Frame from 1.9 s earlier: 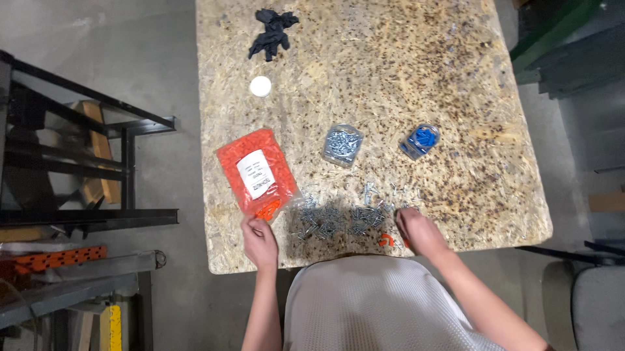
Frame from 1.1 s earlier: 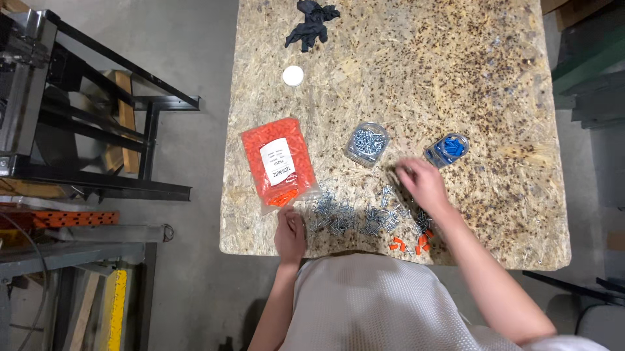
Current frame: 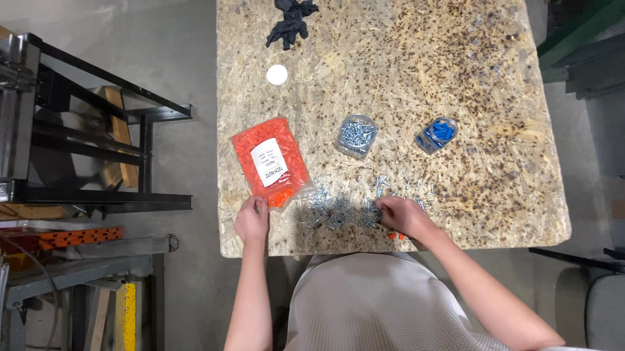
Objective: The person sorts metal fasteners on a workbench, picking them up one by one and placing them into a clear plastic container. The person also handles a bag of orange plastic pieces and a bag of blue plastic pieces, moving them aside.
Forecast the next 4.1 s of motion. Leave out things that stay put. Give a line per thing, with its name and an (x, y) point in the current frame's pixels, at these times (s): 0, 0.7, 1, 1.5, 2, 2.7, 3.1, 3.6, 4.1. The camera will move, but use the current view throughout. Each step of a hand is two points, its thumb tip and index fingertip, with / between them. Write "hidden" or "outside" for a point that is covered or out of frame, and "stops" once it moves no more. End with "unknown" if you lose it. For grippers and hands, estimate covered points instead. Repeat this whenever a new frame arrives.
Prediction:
orange wire connector: (376, 204) (355, 167) (354, 167) hidden hidden hidden hidden hidden hidden
left hand: (265, 202)/(263, 204) (275, 207)/(272, 211) (285, 203)/(276, 200) (276, 193)/(274, 193) (284, 198)/(284, 197) (304, 206)/(302, 199) (306, 214)/(305, 204) (320, 221)/(324, 214) (326, 229)/(325, 218)
right hand: (384, 214)/(376, 212) (379, 185)/(375, 181) (357, 171)/(357, 173) (308, 195)/(307, 188) (337, 185)/(334, 187) (403, 226)/(403, 220) (398, 220)/(401, 220) (368, 143)/(366, 133) (397, 241)/(394, 236)

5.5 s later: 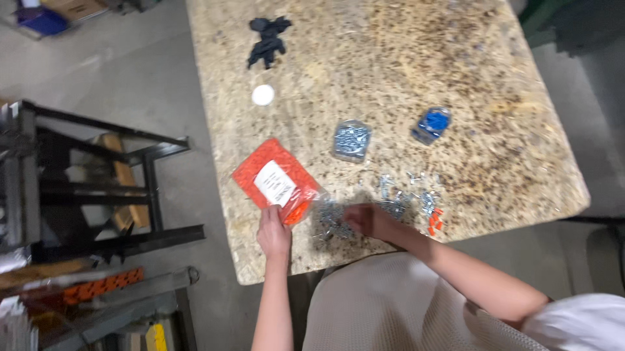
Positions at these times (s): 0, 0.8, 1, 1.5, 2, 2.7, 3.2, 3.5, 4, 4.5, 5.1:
orange wire connector: hidden (414, 236) (414, 236) (414, 236) (414, 236) (359, 228) (318, 223) (293, 219) hidden hidden hidden
left hand: (280, 222)/(280, 211) (301, 221)/(303, 207) (314, 232)/(315, 218) (323, 240)/(321, 223) (330, 241)/(329, 225) (297, 227)/(285, 221) (293, 219)/(288, 221) (287, 221)/(283, 228) (311, 231)/(305, 243) (343, 249)/(331, 260) (323, 267)/(312, 279)
right hand: (351, 218)/(346, 218) (420, 226)/(424, 227) (421, 228)/(425, 227) (366, 160)/(370, 164) (394, 172)/(400, 173) (393, 220)/(396, 216) (302, 225)/(300, 216) (291, 218)/(289, 213) (398, 223)/(395, 216) (411, 229)/(409, 226) (415, 238)/(408, 241)

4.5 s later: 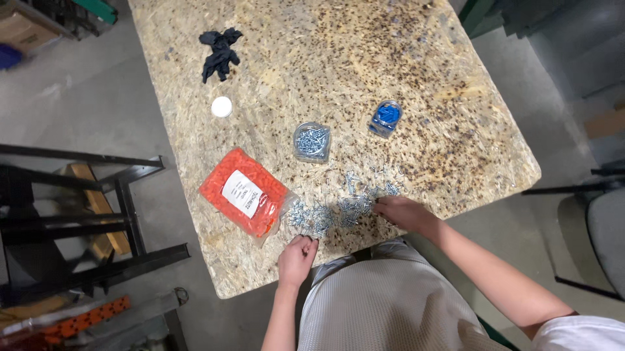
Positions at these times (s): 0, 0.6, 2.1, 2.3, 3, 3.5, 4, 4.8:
orange wire connector: hidden hidden hidden hidden (401, 202) (400, 200) (262, 223) hidden
left hand: (317, 244)/(307, 256) (300, 264)/(291, 278) (305, 239)/(294, 248) (305, 240)/(294, 251) (298, 233)/(289, 238) (254, 229)/(252, 234) (256, 225)/(255, 225) (265, 233)/(268, 234)
right hand: (382, 215)/(380, 213) (387, 223)/(381, 227) (314, 144)/(310, 140) (348, 142)/(347, 136) (397, 220)/(398, 214) (399, 206)/(395, 199) (262, 220)/(264, 219) (393, 195)/(390, 189)

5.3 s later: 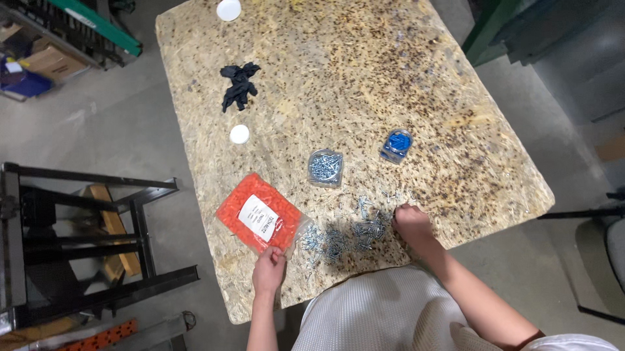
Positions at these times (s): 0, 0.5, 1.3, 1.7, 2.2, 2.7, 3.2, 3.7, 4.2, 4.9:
orange wire connector: hidden hidden (414, 223) (409, 198) (280, 249) hidden hidden hidden hidden hidden
left hand: (280, 258)/(282, 259) (279, 258)/(281, 259) (281, 257)/(280, 258) (272, 255)/(270, 251) (271, 256)/(271, 252) (278, 255)/(279, 254) (284, 253)/(282, 254) (312, 244)/(309, 233) (339, 253)/(340, 246) (354, 258)/(354, 252)
right hand: (395, 213)/(404, 220) (338, 165)/(336, 169) (417, 231)/(417, 227) (406, 202)/(405, 198) (282, 250)/(284, 243) (354, 239)/(354, 237) (404, 232)/(408, 231) (379, 219)/(381, 217) (347, 172)/(349, 169) (395, 245)/(404, 245)

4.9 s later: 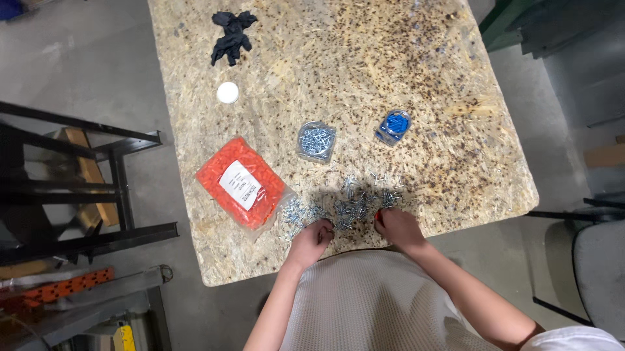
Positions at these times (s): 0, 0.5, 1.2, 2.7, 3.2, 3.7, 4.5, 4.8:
orange wire connector: (380, 213) (360, 216) hidden hidden hidden hidden hidden hidden
orange wire connector: hidden hidden (386, 217) hidden (380, 216) (344, 230) (262, 209) hidden
left hand: (332, 236)/(333, 230) (333, 239)/(336, 230) (262, 223)/(266, 226) (273, 236)/(272, 228) (273, 234)/(279, 230) (307, 234)/(315, 232) (266, 216)/(263, 216) (256, 218)/(253, 217)
right hand: (375, 227)/(383, 228) (363, 223)/(365, 222) (379, 203)/(373, 198) (330, 153)/(334, 152) (379, 222)/(385, 224) (343, 236)/(347, 234) (373, 223)/(372, 219) (414, 214)/(410, 210)

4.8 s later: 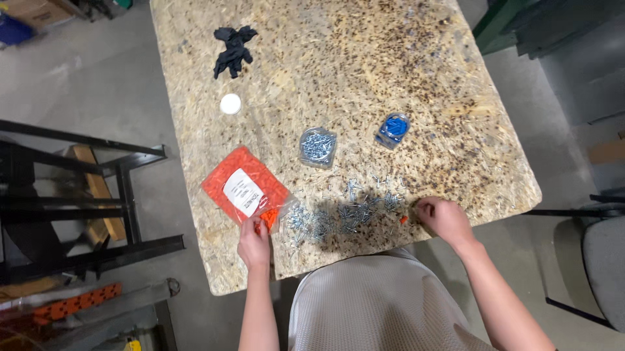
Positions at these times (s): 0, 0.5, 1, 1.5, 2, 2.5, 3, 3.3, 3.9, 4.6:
orange wire connector: (403, 219) (403, 219) (403, 219) (403, 219) (403, 219) (398, 208) (343, 226) (330, 231) (264, 217) hidden
left hand: (262, 223)/(259, 223) (260, 223)/(253, 221) (264, 233)/(262, 229) (289, 236)/(282, 225) (291, 237)/(285, 225) (302, 241)/(301, 228) (328, 235)/(326, 223) (325, 234)/(325, 227) (261, 216)/(258, 219) (243, 232)/(241, 233)
right hand: (418, 213)/(414, 209) (402, 225)/(401, 219) (391, 216)/(391, 212) (370, 189)/(376, 193) (382, 174)/(390, 182) (394, 218)/(397, 216) (337, 235)/(339, 229) (331, 240)/(330, 234) (381, 212)/(379, 203) (407, 209)/(405, 208)

